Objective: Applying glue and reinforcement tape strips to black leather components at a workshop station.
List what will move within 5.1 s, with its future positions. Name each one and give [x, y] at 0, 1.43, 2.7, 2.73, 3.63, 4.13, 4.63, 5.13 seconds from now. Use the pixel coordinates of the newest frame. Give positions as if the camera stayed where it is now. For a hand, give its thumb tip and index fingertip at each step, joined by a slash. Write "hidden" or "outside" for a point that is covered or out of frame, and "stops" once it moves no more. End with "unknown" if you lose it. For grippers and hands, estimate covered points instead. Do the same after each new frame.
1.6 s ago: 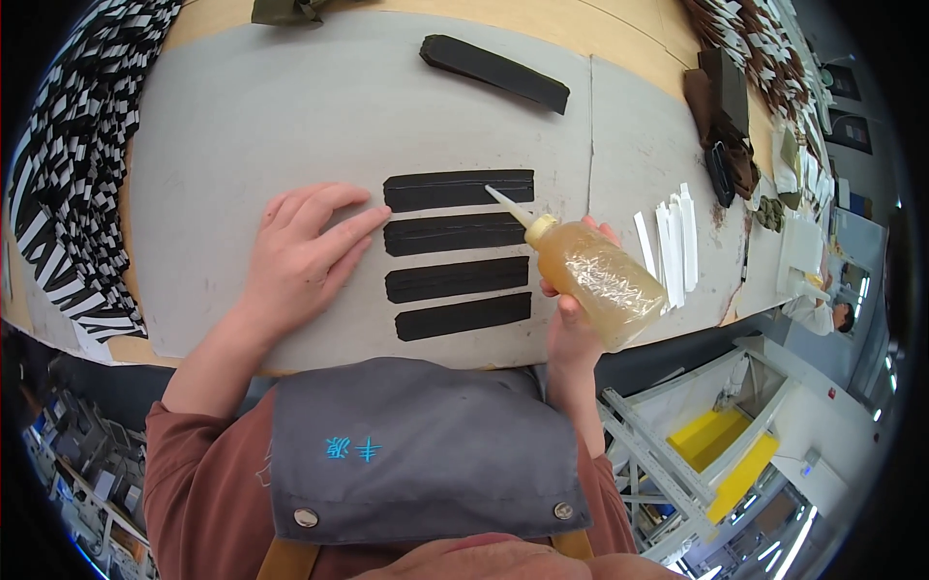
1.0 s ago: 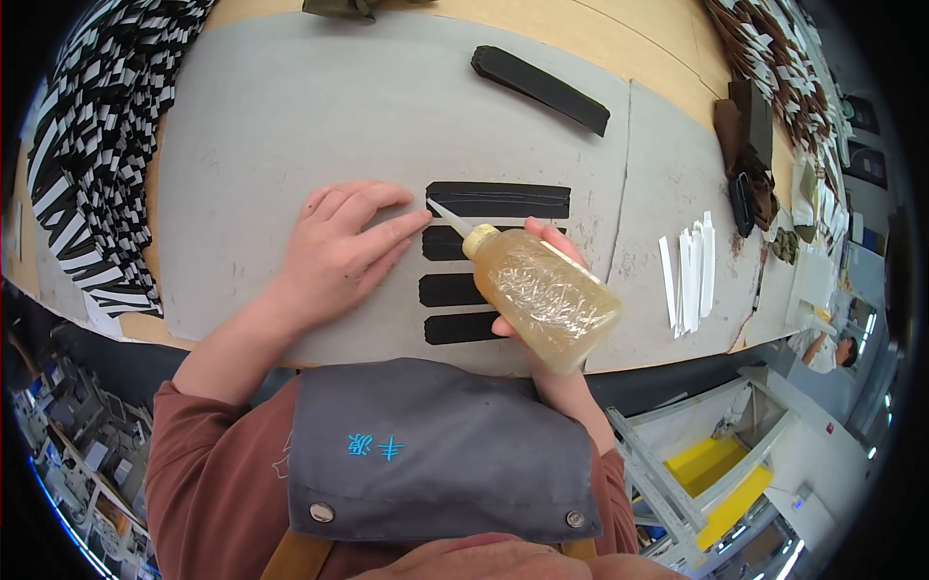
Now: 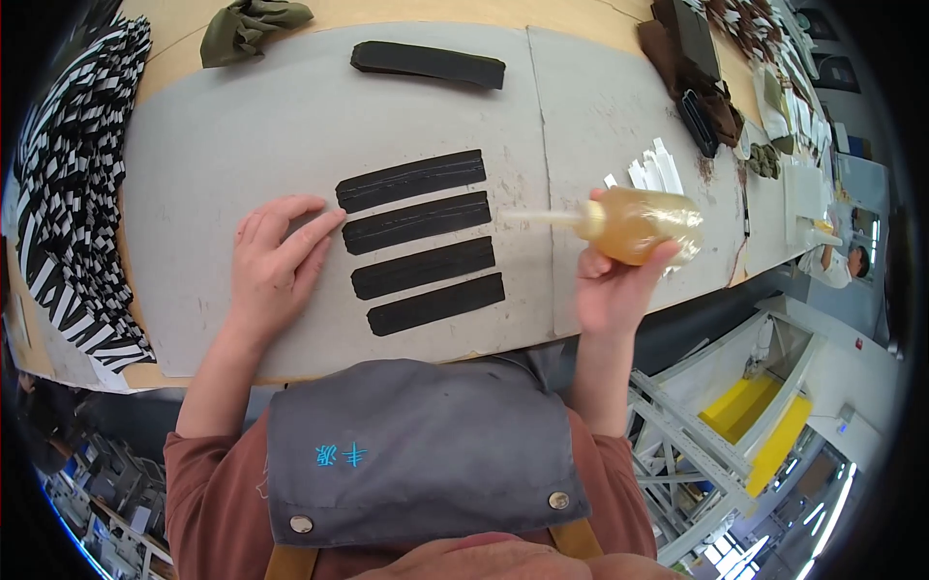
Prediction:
amber glue squeeze bottle: [639, 226] [737, 219] stops
small bunch of white tape strips: hidden hidden [491, 335] [494, 345] [498, 353] [487, 342] [441, 333] [422, 412]
white tape strip: hidden hidden hidden hidden hidden hidden [573, 352] [472, 388]
left hand: [322, 236]/[338, 213] [295, 213]/[296, 188] [475, 292]/[489, 311] [452, 285]/[472, 319] [492, 300]/[537, 340] [511, 308]/[520, 323] [479, 323]/[469, 321] [440, 397]/[460, 392]
right hand: [673, 246]/[620, 191] [604, 210]/[623, 201] [535, 376]/[517, 347] [553, 389]/[543, 348] [551, 311]/[560, 285] [526, 316]/[528, 310] [582, 336]/[582, 327] [469, 380]/[454, 375]

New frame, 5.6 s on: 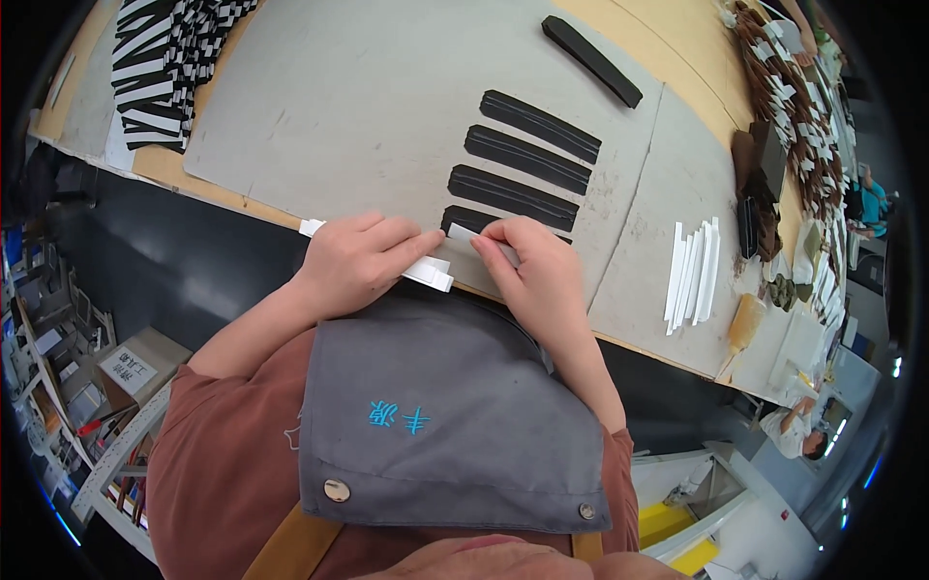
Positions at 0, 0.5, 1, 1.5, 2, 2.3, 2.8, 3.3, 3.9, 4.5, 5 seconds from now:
small bunch of white tape strips: [377, 254] [376, 253] [379, 245] [378, 247] [377, 243] [383, 257] [460, 256] [459, 253] [457, 246] [452, 248] [473, 256]
white tape strip: [502, 249] [497, 238] [498, 235] [502, 238] [500, 235] [504, 236] [501, 231] [499, 227] [503, 238] stops
white tape strip: hidden hidden hidden hidden hidden hidden hidden hidden [485, 254] [476, 270] [529, 285]
left hand: [405, 252]/[435, 236] [401, 252]/[438, 235] [404, 245]/[447, 223] [393, 245]/[439, 227] [393, 242]/[439, 222] [393, 248]/[439, 227] [468, 267]/[534, 242] [468, 261]/[533, 238] [492, 233]/[486, 260] [490, 244]/[483, 279] [502, 281]/[502, 270]
right hand: [479, 244]/[488, 239] [471, 228]/[484, 231] [470, 226]/[484, 227] [537, 242]/[550, 251] [533, 241]/[551, 245] [558, 258]/[587, 260] [540, 289]/[552, 267] [544, 281]/[554, 259] [541, 278]/[565, 256] [527, 275]/[528, 264] [502, 282]/[512, 271]

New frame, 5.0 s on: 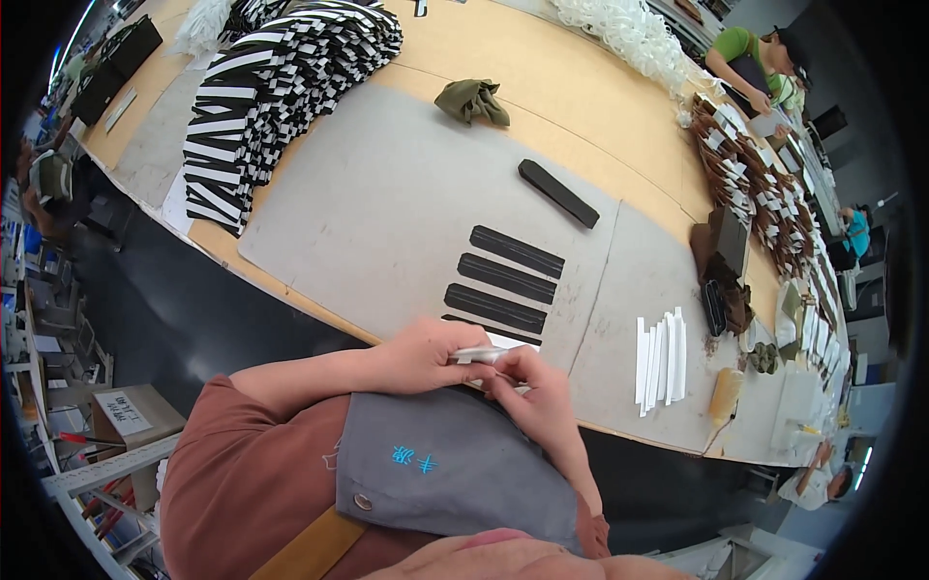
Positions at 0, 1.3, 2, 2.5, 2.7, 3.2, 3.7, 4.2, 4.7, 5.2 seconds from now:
small bunch of white tape strips: [462, 355] [393, 323] [394, 319] [393, 319] [390, 319] [425, 328] [454, 326] [403, 319] [459, 318] [447, 304]
white tape strip: [505, 377] [489, 315] [493, 315] stops
left hand: [484, 374]/[484, 366] [410, 326]/[445, 313] [413, 324]/[451, 303] [400, 325]/[446, 304] [400, 324]/[440, 303] [425, 330]/[473, 308] [465, 336]/[507, 322] [415, 321]/[431, 302] [476, 303]/[469, 353] [467, 301]/[456, 315]
right hand: [485, 376]/[493, 368] [467, 304]/[475, 310] [476, 310]/[490, 314] [521, 317]/[533, 325] [518, 316]/[531, 325] [557, 336]/[572, 336] [521, 364]/[532, 332] [541, 356]/[559, 336] [483, 336]/[492, 324] [505, 327]/[507, 329]

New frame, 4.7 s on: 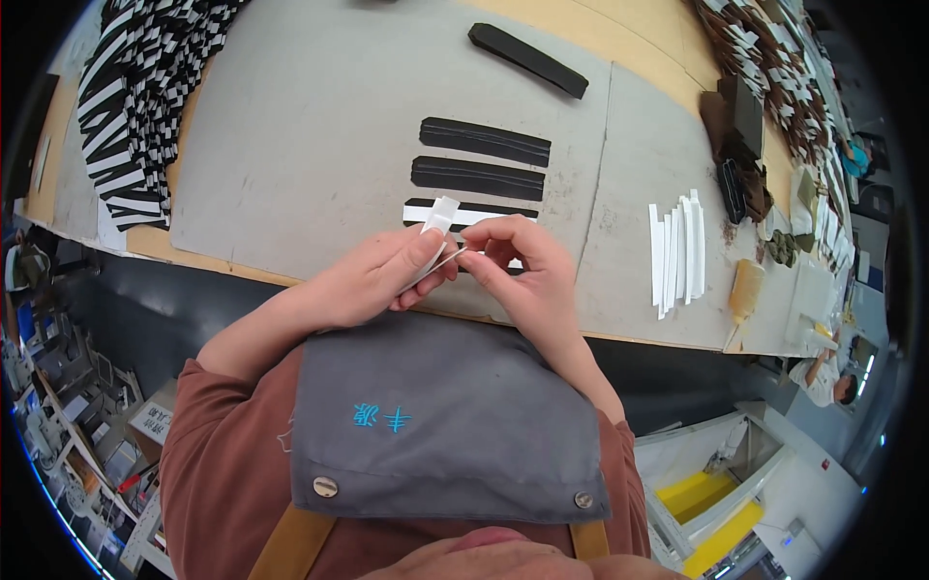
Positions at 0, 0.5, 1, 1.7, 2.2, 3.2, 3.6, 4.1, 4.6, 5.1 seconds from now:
small bunch of white tape strips: [422, 245] [406, 228] [397, 312] [389, 248] [390, 236] [389, 225] [387, 226] [414, 226] [462, 225] [459, 258]
white tape strip: [434, 268] [456, 255] [457, 311] [484, 202] [476, 179] stops
left hand: [438, 225]/[446, 281] [429, 220]/[421, 236] [431, 317]/[458, 306] [400, 229]/[416, 208] [404, 216]/[414, 194] [393, 208]/[413, 181] [387, 213]/[415, 180] [420, 205]/[440, 179] [442, 214]/[494, 188] [444, 240]/[491, 216]
right hand: [459, 258]/[468, 241] [486, 241]/[488, 242] [463, 304]/[441, 293] [487, 205]/[491, 203] [461, 176]/[476, 179] [518, 187]/[532, 192] [514, 187]/[530, 189] [559, 206]/[585, 204] [533, 232]/[541, 189] [562, 250]/[567, 223]

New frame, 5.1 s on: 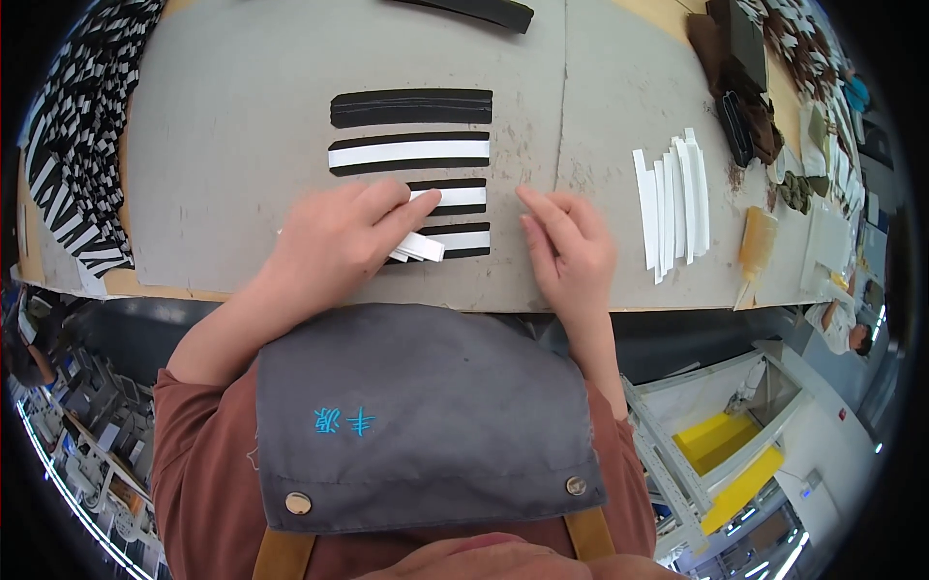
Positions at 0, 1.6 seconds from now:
small bunch of white tape strips: [402, 245] [331, 288]
left hand: [386, 226]/[431, 193] [326, 271]/[356, 242]
right hand: [526, 217]/[527, 185] [492, 253]/[496, 218]

